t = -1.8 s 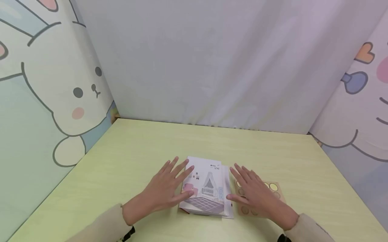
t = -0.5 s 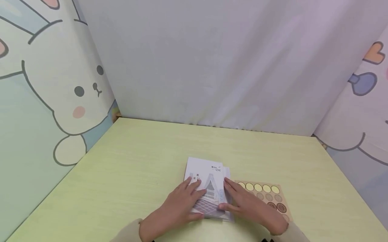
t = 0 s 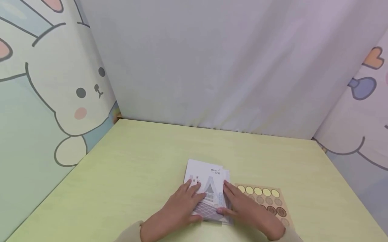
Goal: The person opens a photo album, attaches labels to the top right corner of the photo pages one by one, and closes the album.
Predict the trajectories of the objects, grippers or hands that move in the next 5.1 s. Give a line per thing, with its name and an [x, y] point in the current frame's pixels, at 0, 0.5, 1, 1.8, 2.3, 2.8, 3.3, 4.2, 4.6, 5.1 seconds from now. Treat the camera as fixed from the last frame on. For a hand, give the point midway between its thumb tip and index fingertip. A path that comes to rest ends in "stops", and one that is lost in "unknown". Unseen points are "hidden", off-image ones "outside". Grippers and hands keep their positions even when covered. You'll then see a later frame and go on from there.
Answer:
white photo album: [206, 192] [206, 192] [206, 192] [203, 190] [203, 189] [201, 189] [195, 189] [187, 188] stops
left hand: [204, 211] [204, 212] [203, 210] [205, 207] [207, 207] [201, 193] [169, 177] [161, 191] [167, 194] [169, 194]
right hand: [221, 200] [222, 200] [222, 197] [223, 193] [219, 199] [214, 208] stops

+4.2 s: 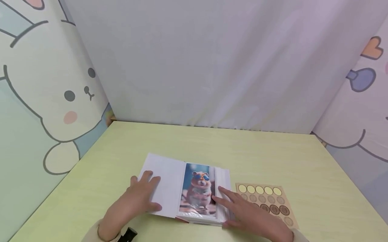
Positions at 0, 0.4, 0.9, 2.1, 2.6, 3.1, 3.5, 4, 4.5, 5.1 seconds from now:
left hand: [159, 196] [166, 199] [168, 199] [196, 214] stops
right hand: [218, 214] [218, 214] [217, 213] [243, 197] [243, 197] [243, 200] [243, 197] [242, 194] [244, 200] [243, 199]

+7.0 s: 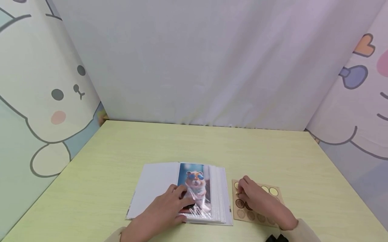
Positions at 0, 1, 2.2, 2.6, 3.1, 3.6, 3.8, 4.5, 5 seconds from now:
round tan label sticker: [239, 193] [240, 193] [231, 181] [213, 169] [206, 168] stops
right hand: [241, 196] [243, 199] [235, 183] [217, 170] [210, 168] [209, 168] [209, 169] [209, 170] [208, 172]

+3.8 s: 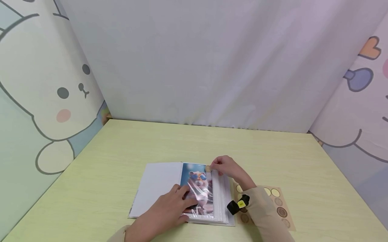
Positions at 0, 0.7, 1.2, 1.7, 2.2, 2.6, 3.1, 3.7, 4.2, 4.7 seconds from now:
right hand: [211, 169] [212, 170] [211, 172] [209, 171] [207, 172] [216, 166] [220, 186] [212, 201] [213, 202] [215, 203]

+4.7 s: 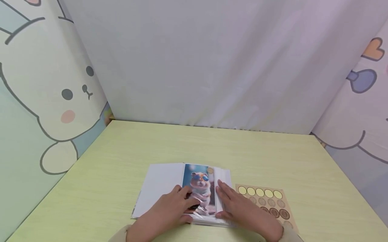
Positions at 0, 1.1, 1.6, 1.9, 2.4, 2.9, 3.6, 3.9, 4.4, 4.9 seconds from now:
left hand: [197, 215] [197, 214] [199, 209] [198, 201] [187, 192] [170, 183] [161, 186] [163, 190] [164, 197] [164, 197]

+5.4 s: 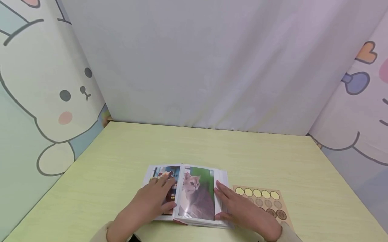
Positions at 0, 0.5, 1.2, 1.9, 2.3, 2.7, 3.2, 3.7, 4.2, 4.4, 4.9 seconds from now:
left hand: [175, 196] [193, 215] [194, 218] stops

